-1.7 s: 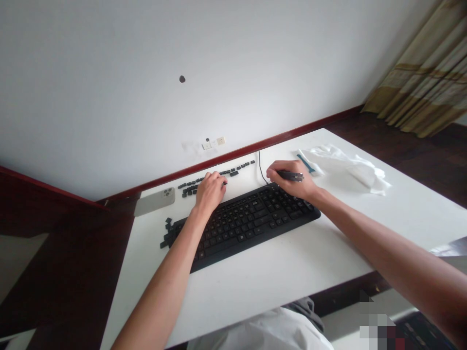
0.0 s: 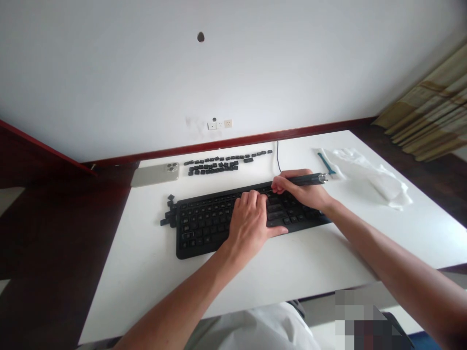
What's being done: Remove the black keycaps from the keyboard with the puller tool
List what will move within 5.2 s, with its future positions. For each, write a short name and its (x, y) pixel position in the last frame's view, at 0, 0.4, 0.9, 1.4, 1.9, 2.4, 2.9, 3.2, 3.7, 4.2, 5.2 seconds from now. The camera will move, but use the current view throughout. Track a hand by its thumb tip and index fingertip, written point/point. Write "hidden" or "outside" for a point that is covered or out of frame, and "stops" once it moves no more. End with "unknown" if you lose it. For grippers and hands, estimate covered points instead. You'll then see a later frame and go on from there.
black keycap puller tool: (304, 180) (299, 184) (298, 194) (287, 228) (287, 229) (288, 233) (289, 236) (291, 238) (292, 238) (294, 239) (298, 253)
left hand: (284, 230)/(267, 202) (284, 229)/(266, 203) (281, 225)/(267, 202) (270, 214)/(265, 213) (261, 210)/(277, 197) (294, 199)/(303, 198) (282, 194)/(300, 202) (281, 195)/(299, 202) (282, 196)/(298, 205) (283, 197)/(297, 204) (282, 202)/(293, 213)
right hand: (275, 178)/(276, 190) (273, 182)/(273, 193) (271, 195)/(276, 204) (263, 230)/(276, 226) (262, 223)/(284, 226) (272, 226)/(275, 230) (269, 224)/(277, 230) (269, 224)/(276, 231) (268, 225)/(276, 232) (269, 224)/(277, 232) (270, 233)/(290, 242)

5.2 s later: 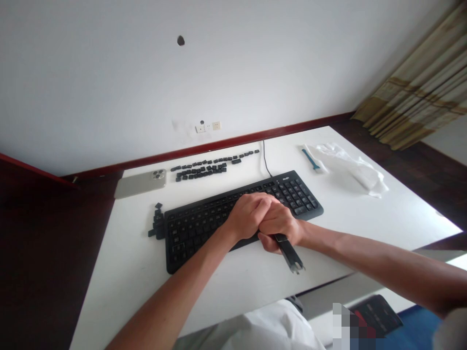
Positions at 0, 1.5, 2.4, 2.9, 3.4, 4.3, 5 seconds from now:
black keycap puller tool: (287, 251) (316, 150) (305, 154) (302, 157) (303, 159) (300, 158) (325, 145)
black keycap: hidden (238, 184) (226, 184) (228, 176) (224, 171) (229, 168) (229, 168)
left hand: (269, 201)/(282, 211) (239, 188)/(250, 187) (221, 181)/(225, 180) (231, 178)/(232, 179) (227, 175)/(229, 172) (219, 253)/(224, 225) (260, 231)/(258, 200)
right hand: (260, 233)/(279, 241) (298, 142)/(307, 158) (290, 151)/(302, 164) (290, 154)/(304, 164) (291, 154)/(304, 165) (286, 155)/(296, 166) (305, 140)/(311, 153)

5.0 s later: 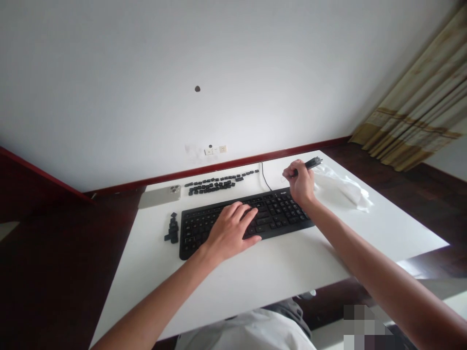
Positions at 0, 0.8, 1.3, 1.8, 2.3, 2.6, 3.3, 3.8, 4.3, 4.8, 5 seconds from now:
black keycap puller tool: (306, 166) (284, 179) (279, 181) (276, 181) (286, 194) (291, 201) (282, 195) (269, 200) stops
left hand: (259, 236)/(257, 210) (271, 225)/(269, 205) (270, 226)/(268, 206) (274, 229)/(263, 207) (273, 227)/(261, 209) (278, 231)/(259, 210) (275, 228)/(260, 209) (274, 227)/(261, 209) (275, 225)/(260, 207) (268, 220)/(260, 209) (268, 218)/(260, 209)
right hand: (290, 163)/(297, 172) (270, 172)/(280, 188) (268, 172)/(278, 191) (261, 181)/(267, 193) (267, 201)/(268, 200) (273, 204)/(272, 204) (271, 200)/(276, 205) (270, 207)/(277, 212) (266, 200)/(267, 200) stops

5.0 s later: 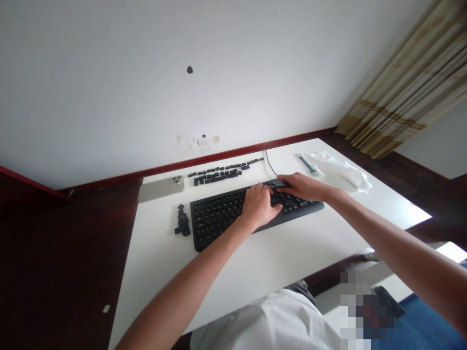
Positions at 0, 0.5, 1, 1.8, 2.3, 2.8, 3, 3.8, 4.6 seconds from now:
black keycap puller tool: (282, 184) (279, 183) (279, 186) (275, 183) (289, 172) (282, 178) (286, 179) (292, 181) (306, 174)
left hand: (280, 204)/(272, 195) (271, 196)/(271, 195) (269, 196)/(271, 195) (269, 196)/(272, 195) (271, 196)/(273, 194) (276, 198)/(276, 184) (282, 203)/(278, 185) (289, 189)/(282, 173) (292, 195)/(291, 184)
right hand: (277, 189)/(278, 189) (277, 187)/(279, 188) (283, 189)/(276, 189) (275, 192)/(285, 195) (273, 184)/(283, 194) (267, 183)/(275, 193) (270, 181)/(276, 192) (276, 179)/(286, 192) (288, 171)/(297, 185)

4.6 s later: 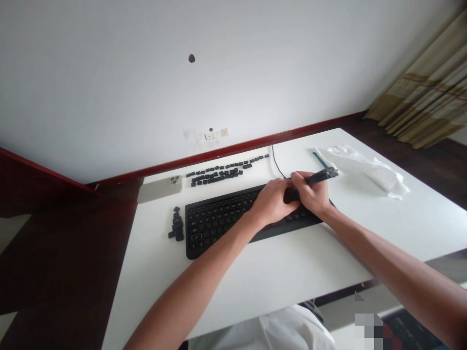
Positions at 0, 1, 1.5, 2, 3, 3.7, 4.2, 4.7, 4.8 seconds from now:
black keycap puller tool: (315, 178) (323, 166) (323, 167) (315, 169) (310, 172) (312, 172) (331, 166) (326, 166) (333, 167)
left hand: (297, 201)/(298, 188) (276, 201)/(274, 199) (278, 200)/(274, 198) (281, 200)/(278, 196) (279, 197)/(279, 200) (275, 203)/(272, 198) (277, 202)/(275, 199) stops
right hand: (293, 174)/(303, 190) (300, 165)/(314, 179) (300, 164)/(316, 178) (295, 168)/(312, 179) (290, 170)/(307, 181) (288, 172)/(305, 184) (313, 160)/(305, 180) (301, 168)/(303, 184) (299, 170)/(301, 183)

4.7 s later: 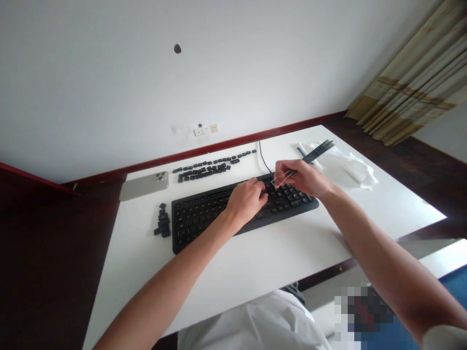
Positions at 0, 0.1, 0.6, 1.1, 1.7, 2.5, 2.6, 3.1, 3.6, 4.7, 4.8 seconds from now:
black keycap puller tool: (306, 159) (312, 160) (300, 182) (288, 189) (284, 179) (295, 170) (298, 169) (311, 163) (312, 160) (308, 163) (306, 164)
black keycap: hidden hidden hidden hidden hidden (263, 189) (263, 190) (238, 172) (234, 176) (200, 166) (197, 170)
left hand: (264, 193)/(264, 191) (265, 193)/(264, 191) (263, 196)/(261, 193) (262, 195)/(261, 193) (266, 194)/(265, 189) (266, 194)/(264, 191) (266, 193)/(266, 190) (241, 175)/(240, 172) (234, 178)/(237, 178) (205, 166)/(205, 166) (202, 171)/(201, 171)
right hand: (284, 161)/(286, 177) (282, 163)/(284, 176) (272, 174)/(278, 182) (271, 186)/(283, 192) (267, 180)/(276, 191) (274, 169)/(284, 185) (276, 167)/(285, 183) (288, 157)/(292, 174) (289, 155)/(296, 172) (285, 157)/(293, 173) (283, 158)/(293, 173)

